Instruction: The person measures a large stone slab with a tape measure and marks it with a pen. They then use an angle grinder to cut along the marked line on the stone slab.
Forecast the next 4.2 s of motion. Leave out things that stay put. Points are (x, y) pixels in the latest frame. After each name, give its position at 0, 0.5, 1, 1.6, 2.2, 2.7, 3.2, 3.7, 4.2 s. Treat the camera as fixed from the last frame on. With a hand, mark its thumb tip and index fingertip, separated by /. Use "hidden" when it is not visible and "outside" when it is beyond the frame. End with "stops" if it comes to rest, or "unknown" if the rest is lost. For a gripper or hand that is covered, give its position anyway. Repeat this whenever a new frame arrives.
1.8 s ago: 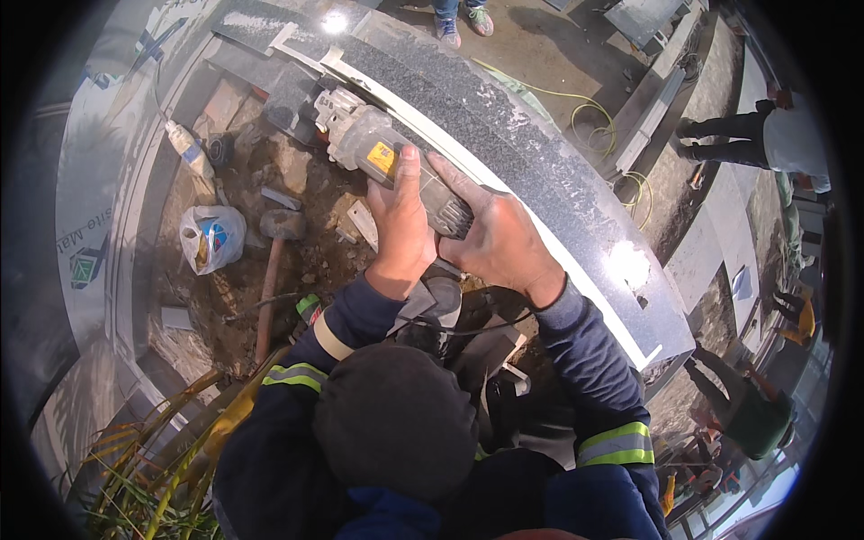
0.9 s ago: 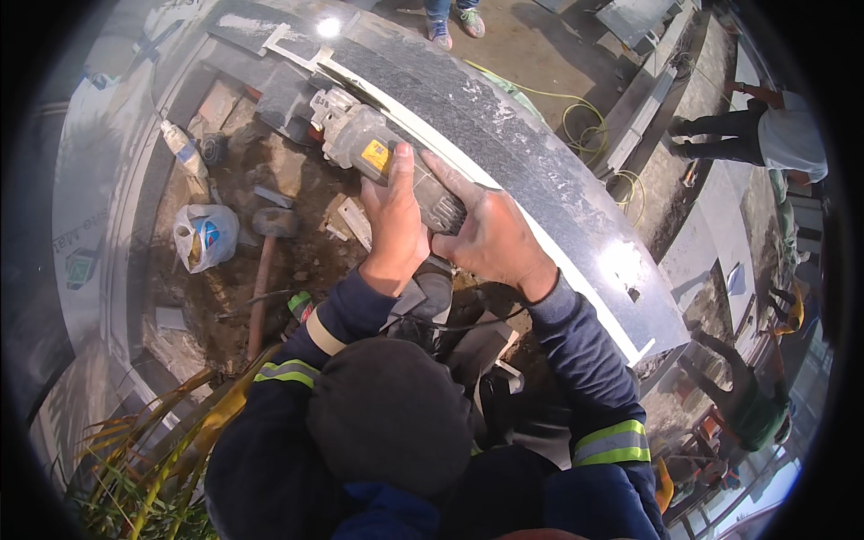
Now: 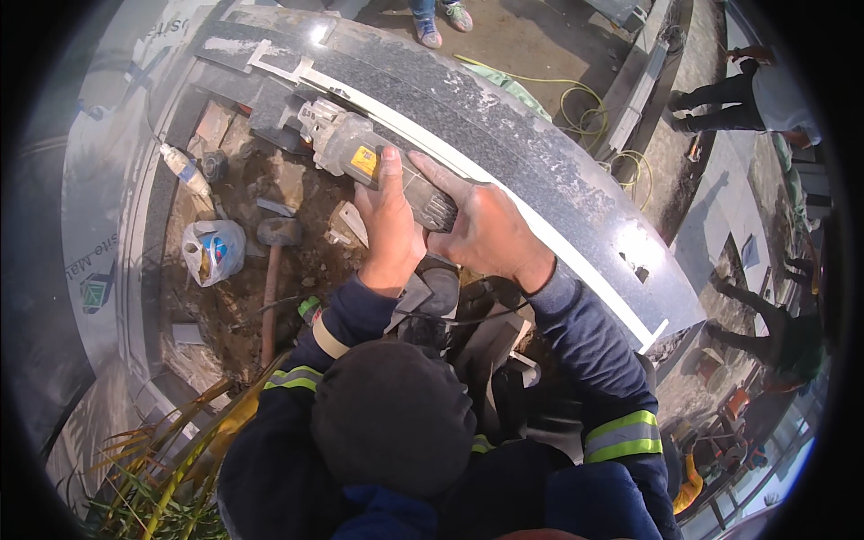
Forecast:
grey angle grinder with yellow label: (373, 159) (363, 151) (358, 147) (365, 155) (370, 161) (366, 156) (359, 151) (381, 165) (365, 155)
left hand: (379, 151)/(388, 145) (370, 141)/(382, 137) (365, 138)/(378, 135) (377, 143)/(379, 141) (374, 147)/(390, 143) (371, 143)/(384, 145) (369, 138)/(385, 138) (392, 155)/(398, 146) (377, 143)/(377, 144)
right hand: (438, 238)/(419, 160) (425, 225)/(408, 145) (420, 219)/(402, 141) (429, 228)/(412, 150) (434, 233)/(420, 159) (428, 226)/(416, 154) (422, 222)/(407, 150) (442, 239)/(429, 164) (427, 223)/(415, 152)

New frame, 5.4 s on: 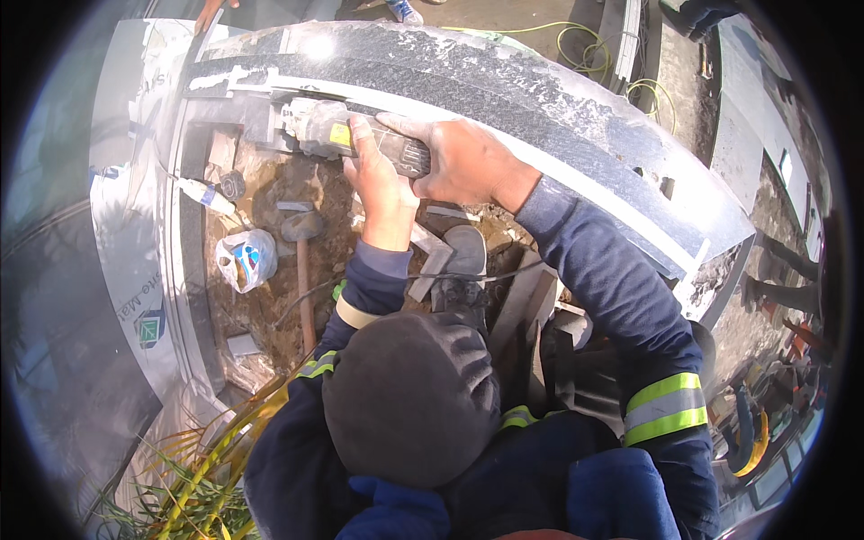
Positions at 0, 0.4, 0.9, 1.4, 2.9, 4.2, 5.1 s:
grey angle grinder with yellow label: (346, 132) (363, 141) (370, 128) (387, 129) (377, 131) (377, 146) (386, 149)
left hand: (348, 122)/(366, 118) (368, 127)/(387, 123) (378, 118)/(384, 121) (404, 122)/(399, 121) (389, 123)/(392, 125) (384, 133)/(389, 131) (399, 139)/(390, 133)
right hand: (420, 181)/(385, 115) (443, 194)/(411, 125) (439, 185)/(404, 118) (451, 194)/(419, 122) (448, 193)/(411, 122) (456, 200)/(417, 130) (461, 206)/(422, 136)

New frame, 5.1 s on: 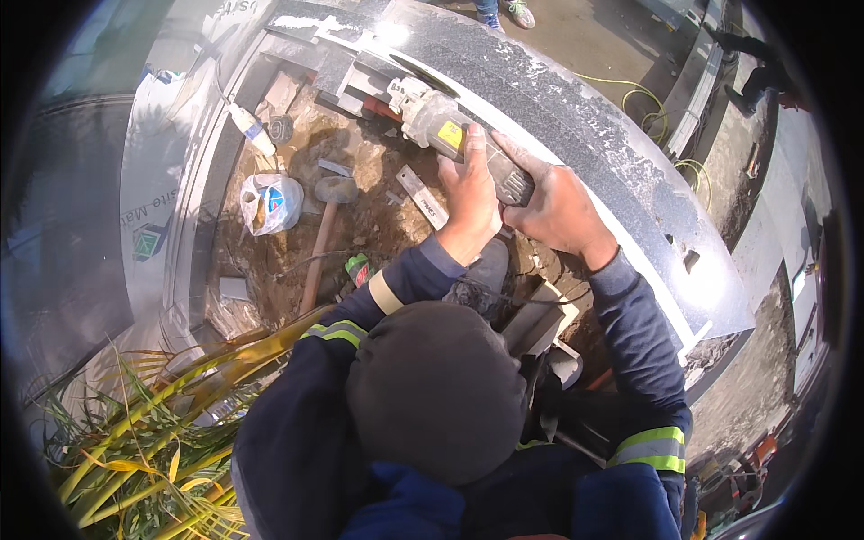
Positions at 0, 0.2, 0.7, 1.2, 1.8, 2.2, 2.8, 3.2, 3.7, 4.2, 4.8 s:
grey angle grinder with yellow label: (456, 135) (459, 127) (483, 134) (467, 128) (460, 135) (465, 142) (455, 129) (464, 156) (465, 150) (471, 145) (478, 151)
left hand: (472, 130)/(461, 123) (475, 122)/(463, 124) (501, 133)/(488, 128) (486, 125)/(477, 124) (476, 131)/(468, 122) (476, 133)/(474, 129) (459, 122)/(460, 124) (436, 131)/(460, 127) (461, 134)/(465, 130) (381, 145)/(396, 137) (377, 61)/(383, 64)
right hand: (509, 210)/(495, 135) (512, 204)/(498, 128) (523, 214)/(515, 137) (516, 208)/(506, 129) (512, 212)/(504, 136) (519, 222)/(509, 146) (501, 206)/(494, 137) (516, 235)/(503, 151) (503, 218)/(517, 153) (503, 209)/(521, 162) (512, 217)/(534, 175)

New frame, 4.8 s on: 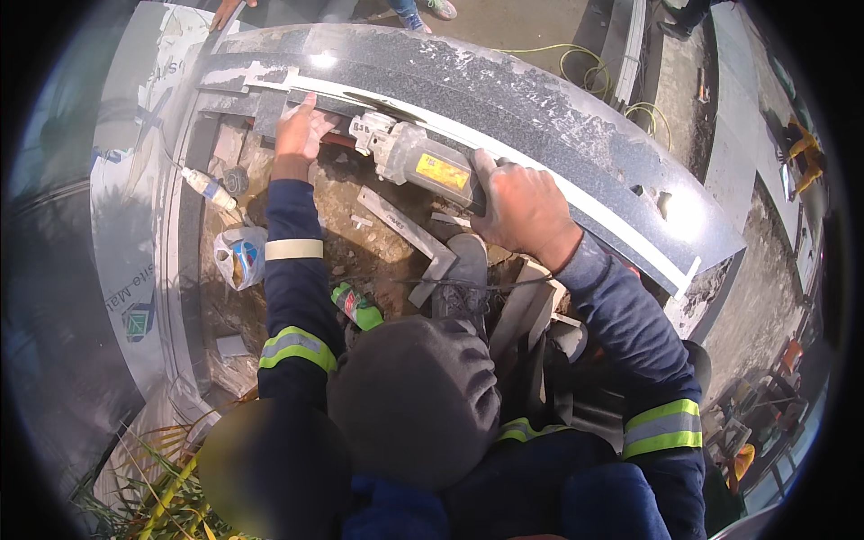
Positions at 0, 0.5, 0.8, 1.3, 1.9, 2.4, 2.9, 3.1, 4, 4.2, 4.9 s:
grey angle grinder with yellow label: (427, 161) (418, 161) (415, 158) (425, 164) (418, 165) (406, 155) (430, 171) (425, 168) (372, 157) (371, 142) (423, 152)
left hand: (311, 97)/(317, 98) (306, 94)/(313, 96) (304, 97)/(312, 97) (301, 96)/(308, 101) (285, 147)/(299, 148) (366, 151)/(385, 146) (383, 153)/(398, 149) (377, 154)/(384, 143) (505, 202)/(501, 184) (510, 190)/(506, 174) (396, 191)/(423, 180)
right hand: (477, 215)/(487, 170) (468, 209)/(472, 156) (467, 207)/(469, 157) (482, 212)/(481, 162) (479, 207)/(476, 162) (457, 203)/(462, 154) (496, 215)/(491, 173) (489, 211)/(483, 166) (458, 212)/(459, 174) (462, 208)/(466, 166) (475, 211)/(485, 150)

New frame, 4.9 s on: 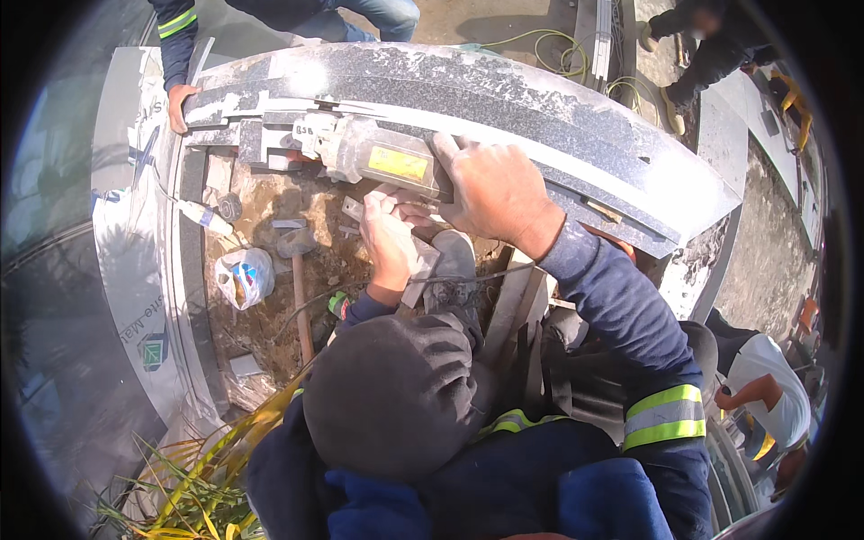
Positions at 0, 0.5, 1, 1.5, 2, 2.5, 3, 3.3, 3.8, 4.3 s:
grey angle grinder with yellow label: (383, 155) (398, 157) (405, 160) (409, 162) (396, 155) (408, 160) (429, 169) (412, 159) (426, 166) (414, 161)
left hand: (368, 196)/(396, 183) (349, 158)/(367, 145) (359, 161)/(371, 145) (361, 162)/(384, 150) (350, 153)/(368, 147) (361, 159)/(381, 149) (377, 165)/(396, 155) (365, 158)/(388, 152) (377, 165)/(401, 159) (372, 159)/(393, 153)
right hand: (442, 205)/(442, 143) (462, 193)/(454, 146) (468, 197)/(460, 146) (474, 199)/(462, 143) (459, 187)/(449, 144) (472, 194)/(462, 147) (492, 201)/(481, 151) (475, 192)/(469, 150) (491, 197)/(482, 155) (482, 191)/(477, 160)

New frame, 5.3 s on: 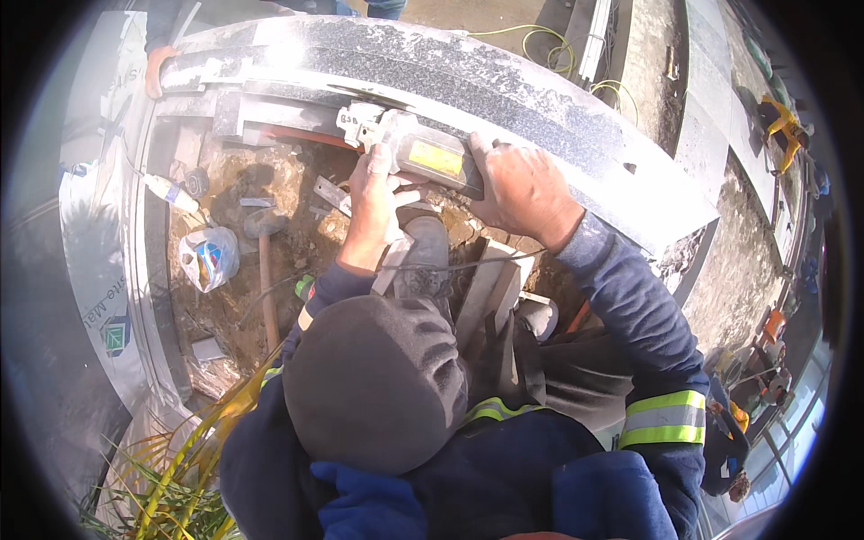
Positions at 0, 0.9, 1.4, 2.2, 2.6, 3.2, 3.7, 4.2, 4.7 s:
grey angle grinder with yellow label: (421, 150) (405, 143) (423, 152) (423, 151) (444, 163) (430, 155) (427, 154) (440, 164) (444, 166)
left hand: (377, 143)/(395, 136) (359, 137)/(385, 134) (373, 147)/(393, 142) (376, 145)/(396, 142) (392, 154)/(405, 149) (383, 146)/(399, 152) (381, 146)/(388, 146) (393, 157)/(407, 156) (396, 154)/(412, 156)
right hand: (481, 196)/(480, 143) (465, 185)/(462, 137) (481, 196)/(483, 149) (482, 198)/(483, 149) (498, 209)/(503, 163) (495, 199)/(494, 163) (489, 199)/(487, 155) (508, 210)/(503, 162) (508, 209)/(507, 167)

